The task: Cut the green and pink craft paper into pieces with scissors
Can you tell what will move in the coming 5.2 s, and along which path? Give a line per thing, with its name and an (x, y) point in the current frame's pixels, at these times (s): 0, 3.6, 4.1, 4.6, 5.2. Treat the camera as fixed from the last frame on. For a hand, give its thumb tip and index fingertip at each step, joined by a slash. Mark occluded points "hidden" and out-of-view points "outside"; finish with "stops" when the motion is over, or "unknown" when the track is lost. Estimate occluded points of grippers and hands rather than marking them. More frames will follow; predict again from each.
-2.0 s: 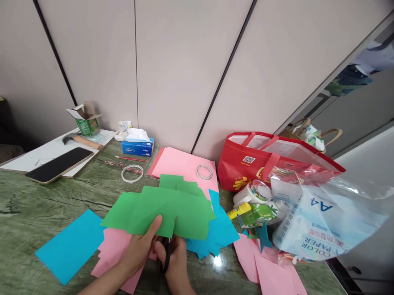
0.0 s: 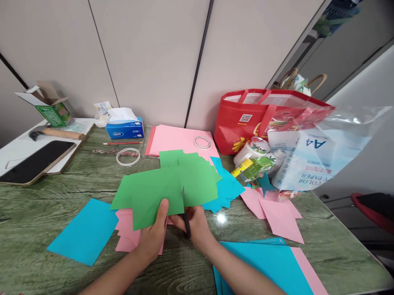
black-handled scissors: (186, 218) (189, 210) (180, 219) (197, 193) (211, 189)
green paper sheet: (166, 193) (173, 193) (153, 183) (161, 230) (179, 181)
left hand: (164, 202)/(162, 190) (168, 201)/(169, 193) (156, 191)/(151, 186) (163, 202)/(167, 198) (178, 202)/(183, 201)
right hand: (167, 218)/(168, 201) (171, 208)/(172, 196) (180, 239)/(170, 235) (193, 189)/(189, 187) (202, 181)/(204, 177)

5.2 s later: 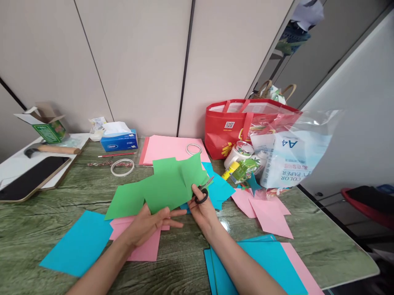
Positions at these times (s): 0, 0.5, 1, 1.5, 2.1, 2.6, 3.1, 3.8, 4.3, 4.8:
black-handled scissors: (202, 193) (202, 190) (177, 209) (179, 208) (179, 206) stops
green paper sheet: (171, 187) (168, 178) (139, 175) (140, 175) (148, 179) (150, 179) stops
left hand: (169, 206)/(175, 206) (163, 195)/(165, 191) (152, 190)/(153, 185) (153, 192)/(153, 187) (156, 193)/(154, 189) (156, 194)/(155, 189) stops
right hand: (193, 185)/(195, 182) (192, 185)/(196, 183) (170, 218)/(167, 211) (175, 218)/(170, 208) (175, 209)/(171, 204) (172, 210)/(169, 206) stops

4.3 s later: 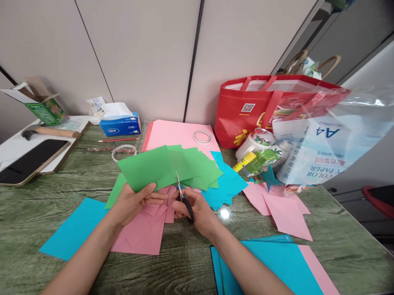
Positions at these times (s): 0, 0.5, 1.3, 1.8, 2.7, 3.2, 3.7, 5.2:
black-handled scissors: (182, 198) (183, 198) (183, 198) (182, 197) (182, 199) (181, 199) (180, 199) (200, 189)
green paper sheet: (151, 168) (153, 167) (153, 168) (154, 168) (153, 168) (155, 169) (156, 169) (169, 170)
left hand: (160, 187)/(157, 180) (160, 188)/(159, 181) (160, 188)/(158, 179) (160, 189)/(158, 184) (158, 188)/(156, 192) (157, 188)/(154, 192) (155, 189)/(150, 192) (164, 188)/(162, 184)
right hand: (172, 205)/(173, 201) (171, 205)/(172, 197) (171, 204)/(173, 200) (171, 204)/(173, 199) (171, 206)/(173, 201) (170, 206)/(172, 202) (169, 206)/(172, 203) (188, 185)/(197, 182)

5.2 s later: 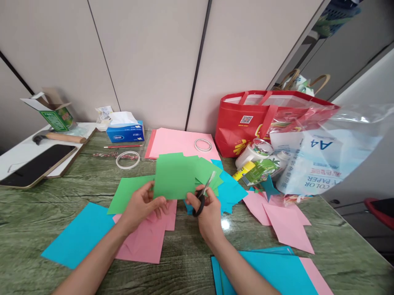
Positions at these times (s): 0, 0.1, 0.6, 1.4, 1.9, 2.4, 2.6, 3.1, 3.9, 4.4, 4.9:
black-handled scissors: (202, 197) (214, 192) (210, 195) (199, 197) (199, 194) (206, 197) (202, 197) (209, 190) (207, 192) (189, 206) (188, 206)
green paper sheet: (175, 177) (193, 170) (210, 172) stops
green paper sheet: (126, 193) (126, 193) (126, 193) (139, 194) (168, 195) (191, 205) (187, 211) (176, 197) (151, 160) (173, 169) (170, 171)
left hand: (167, 194)/(165, 190) (161, 188)/(155, 176) (162, 191)/(150, 169) (151, 188)/(139, 169) (159, 209)/(179, 202) (157, 201)/(155, 173) (168, 198)/(171, 180) (156, 191)/(160, 183) (145, 179)/(145, 172) (160, 190)/(159, 187) (161, 191)/(161, 188)
right hand: (190, 192)/(199, 189) (203, 186)/(211, 186) (205, 187)/(207, 189) (190, 190)/(191, 193) (202, 187)/(190, 185) (193, 194)/(188, 184) (189, 197)/(186, 185) (195, 189)/(201, 185) (197, 192)/(193, 185) (181, 214)/(177, 205) (178, 216)/(176, 205)

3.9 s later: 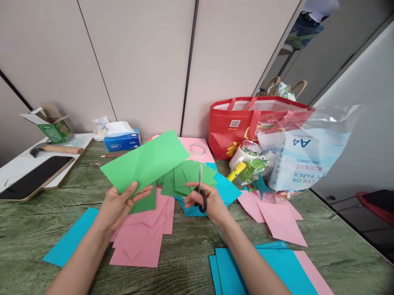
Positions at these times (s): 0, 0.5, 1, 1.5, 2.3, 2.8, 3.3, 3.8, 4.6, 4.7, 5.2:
black-handled scissors: (201, 193) (185, 207) (184, 208) (183, 208) (184, 205) (186, 204) stops
green paper sheet: (145, 163) (165, 170) (162, 172) (161, 173) (163, 171) (166, 166) (169, 166) (171, 165) (172, 165) stops
left hand: (142, 183)/(142, 177) (157, 193)/(156, 191) (157, 195)/(158, 192) (157, 195)/(158, 191) (160, 189)/(161, 188) (162, 186)/(164, 185) (163, 186)/(165, 185) (163, 186)/(165, 186) (166, 185)/(167, 188) stops
right hand: (191, 193)/(188, 187) (177, 215)/(173, 207) (174, 217)/(173, 207) (175, 217)/(173, 207) (174, 212)/(173, 204) (176, 212)/(175, 200) (177, 211)/(175, 201) (175, 210)/(176, 202) stops

